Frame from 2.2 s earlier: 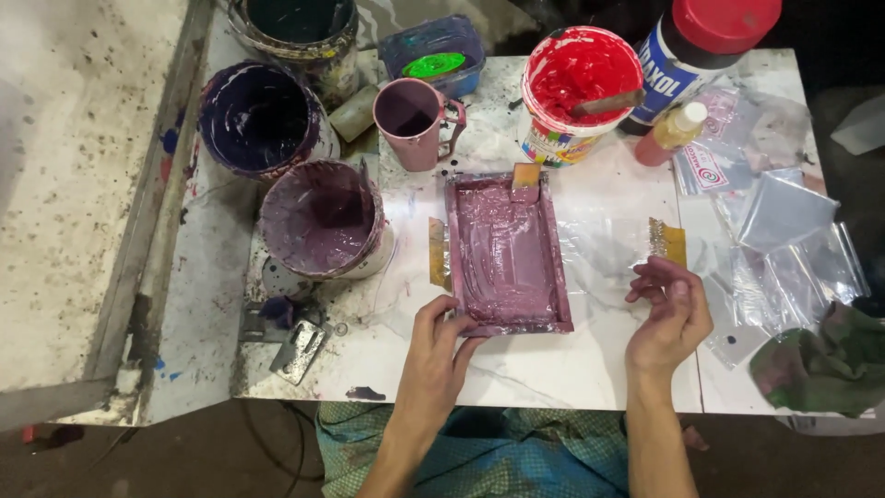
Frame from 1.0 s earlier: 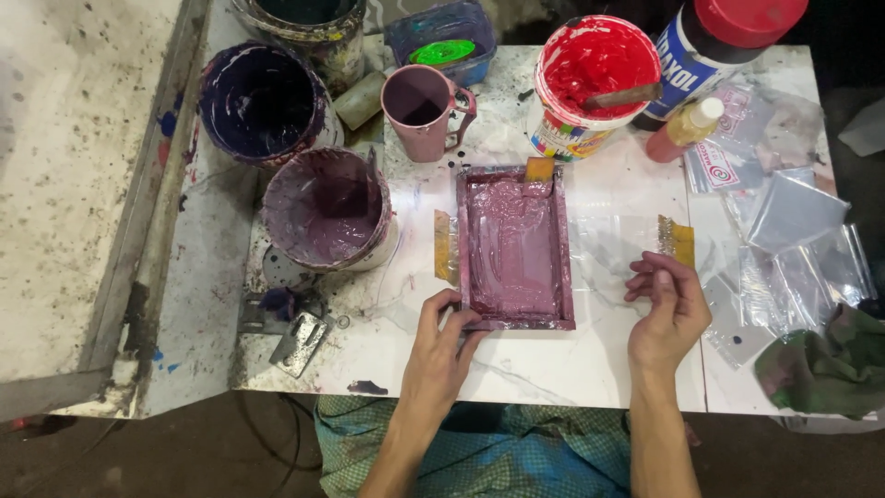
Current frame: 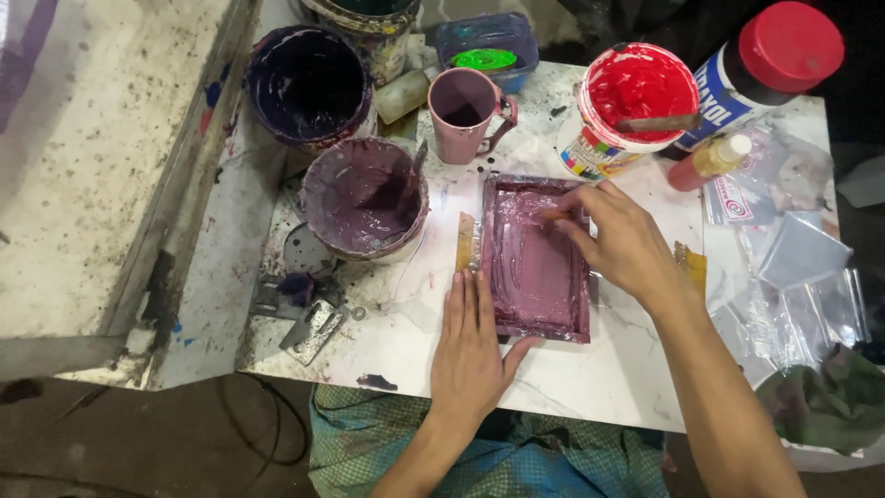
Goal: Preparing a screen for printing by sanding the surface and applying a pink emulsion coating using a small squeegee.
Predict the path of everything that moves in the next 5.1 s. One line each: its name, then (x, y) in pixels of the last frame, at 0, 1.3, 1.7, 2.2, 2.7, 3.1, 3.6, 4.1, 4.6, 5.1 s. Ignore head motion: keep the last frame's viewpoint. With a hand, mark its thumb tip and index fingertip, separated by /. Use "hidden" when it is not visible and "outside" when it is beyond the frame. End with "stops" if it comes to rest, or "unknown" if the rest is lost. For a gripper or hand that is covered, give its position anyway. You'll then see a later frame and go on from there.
small orange squeegee: (552, 219) (549, 215) (544, 224) (535, 282) (529, 253) (557, 234) (526, 244) (546, 263) (540, 252) (534, 316)
right hand: (558, 225)/(560, 216) (549, 225)/(539, 213) (546, 232)/(550, 227) (561, 299)/(550, 298) (544, 267)/(547, 269) (568, 246)/(565, 238) (532, 253)/(529, 248) (560, 273)/(553, 264) (553, 268)/(544, 259) (549, 328)/(544, 322)

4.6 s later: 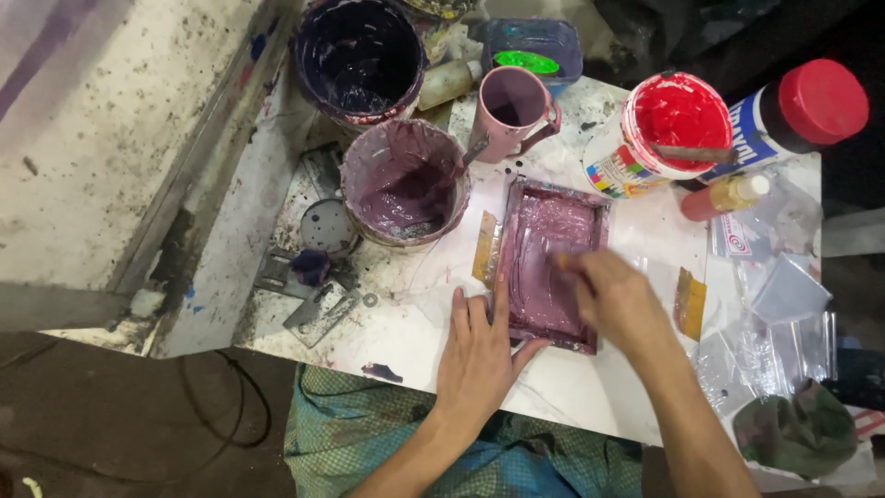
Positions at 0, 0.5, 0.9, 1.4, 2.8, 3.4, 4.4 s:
small orange squeegee: (564, 260) (551, 322) (560, 302) (566, 287) (564, 245) (588, 247) (579, 234)
right hand: (574, 278)/(566, 267) (564, 335)/(560, 329) (572, 326)/(570, 318) (580, 307)/(577, 302) (568, 258)/(580, 262) (596, 258)/(596, 249) (584, 244)/(591, 231)

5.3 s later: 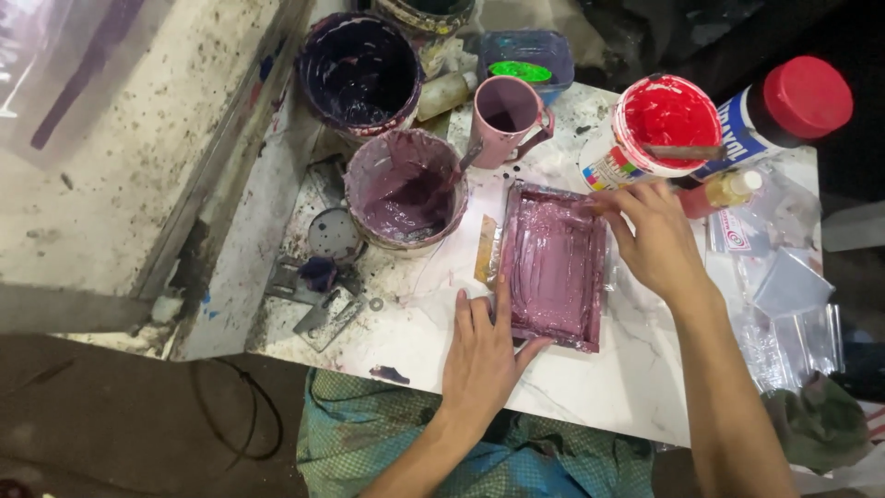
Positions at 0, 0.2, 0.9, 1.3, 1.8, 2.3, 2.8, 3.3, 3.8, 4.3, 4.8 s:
small screen-printing frame with pink coating: (553, 266) (553, 266) (553, 266) (548, 265) (549, 267) (635, 292) (660, 307) (598, 285) stops
small orange squeegee: (588, 205) (587, 205) (639, 217) stops
left hand: (553, 343)/(501, 273) (553, 342)/(502, 274) (546, 340)/(495, 281) (464, 285)/(500, 240) (459, 286)/(496, 244) (462, 282)/(495, 244) (452, 282)/(488, 244) (450, 281)/(481, 243) (478, 274)/(481, 240) (480, 277)/(481, 243) (496, 292)/(504, 253)
right hand: (603, 212)/(592, 200) (597, 210)/(584, 205) (610, 289)/(623, 277) (594, 329)/(597, 320) (589, 332)/(596, 322) (661, 370)/(671, 357) (695, 383)/(700, 379) (638, 352)/(645, 341) (634, 346)/(639, 337) (634, 345)/(640, 339) (687, 296)/(700, 270)

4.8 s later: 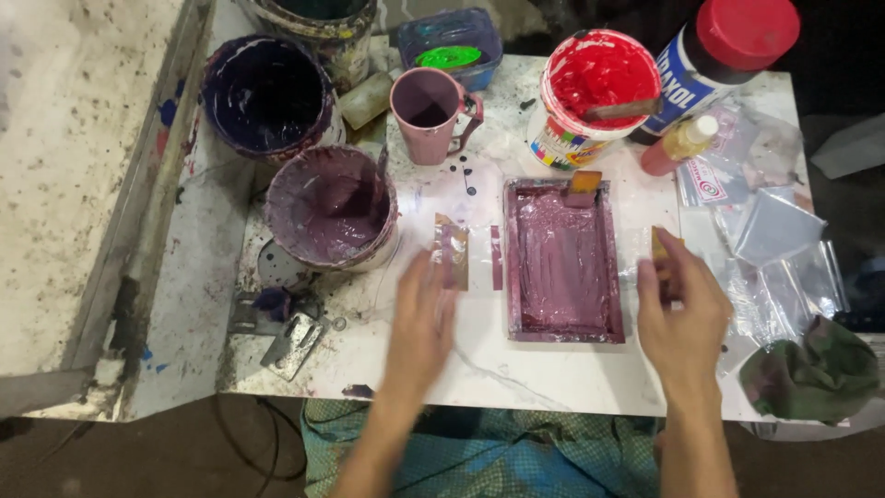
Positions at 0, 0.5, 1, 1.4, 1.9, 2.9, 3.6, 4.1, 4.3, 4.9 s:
small orange squeegee: (584, 187) (584, 203) (565, 214) (556, 220) (562, 292) (571, 252) (558, 221) (562, 306) (572, 278) (562, 310)
left hand: (450, 291)/(446, 251) (578, 392)/(562, 334) (573, 384)/(562, 339) (572, 383)/(560, 337) (568, 380)/(556, 334) stops
right hand: (648, 262)/(658, 233) (588, 206)/(590, 197) (571, 222)/(568, 212) (571, 236)/(562, 222) (593, 313)/(567, 289) (585, 263)/(573, 247) (573, 229)/(567, 216) (591, 321)/(570, 305) (585, 288)/(572, 282) (581, 322)/(567, 305)

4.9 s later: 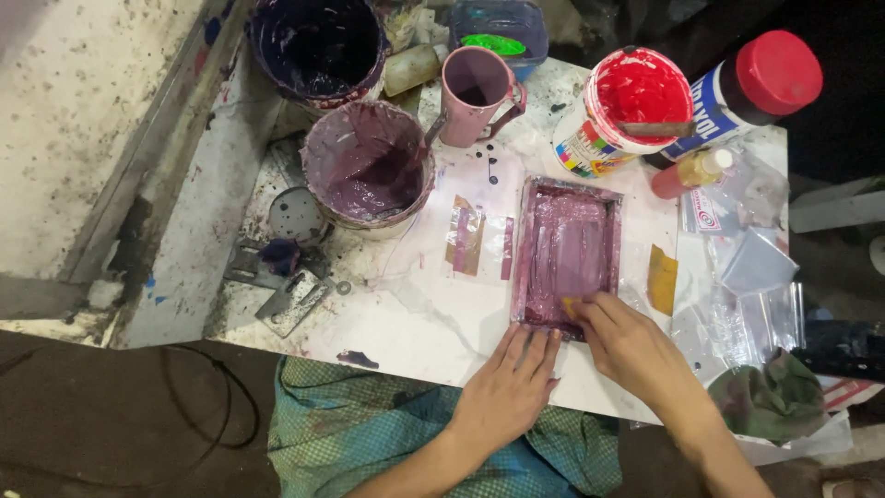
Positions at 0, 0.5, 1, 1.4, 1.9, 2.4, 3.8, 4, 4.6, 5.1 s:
small orange squeegee: (571, 307) (569, 242) (584, 227) (572, 301) (583, 299) (592, 220) (570, 282) (590, 220) (596, 221) (546, 240)
right hand: (583, 322)/(572, 304) (580, 259)/(575, 244) (591, 237)/(579, 220) (588, 312)/(578, 299) (592, 314)/(583, 296) (603, 227)/(604, 217) (582, 285)/(569, 279) (600, 227)/(601, 216) (609, 231)/(604, 219) (565, 250)/(548, 237)

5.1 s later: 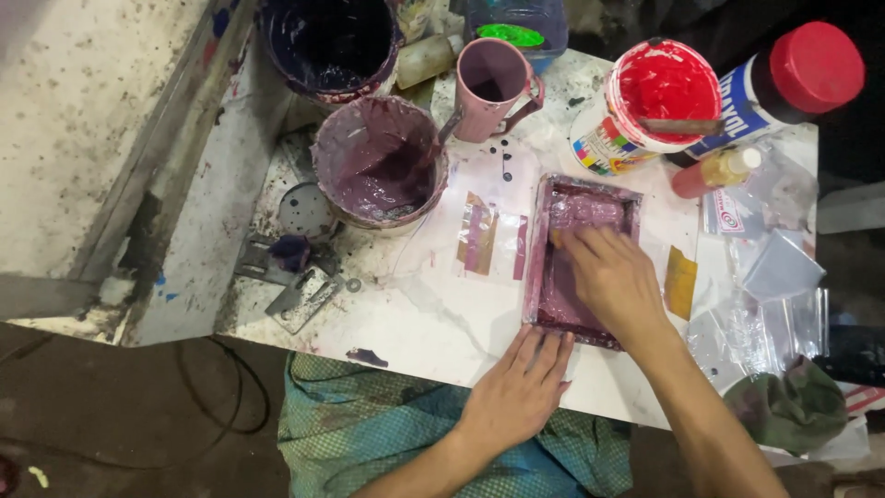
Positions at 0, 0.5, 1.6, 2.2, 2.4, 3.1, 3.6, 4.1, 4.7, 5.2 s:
small screen-printing frame with pink coating: (582, 260) (582, 260) (582, 260) (582, 260) (582, 260) (589, 263) (610, 268) (691, 288) (629, 273) (625, 271)
small orange squeegee: (559, 239) (610, 253) (614, 197) stops
left hand: (570, 380)/(570, 337) (570, 384)/(571, 339) (570, 384)/(570, 338) (574, 392)/(571, 334) (514, 303)/(496, 252) (440, 262)/(460, 213) (435, 267)/(459, 215) (428, 270)/(455, 211) (424, 272)/(447, 209) (426, 270)/(448, 208)
right hand: (578, 251)/(561, 238) (617, 271)/(607, 259) (629, 206)/(620, 178) (649, 278)/(665, 257) (632, 330)/(641, 316) (619, 332)/(628, 320) (637, 334)/(636, 326) (711, 366)/(709, 359) (657, 343)/(661, 333) (654, 340)/(658, 330)

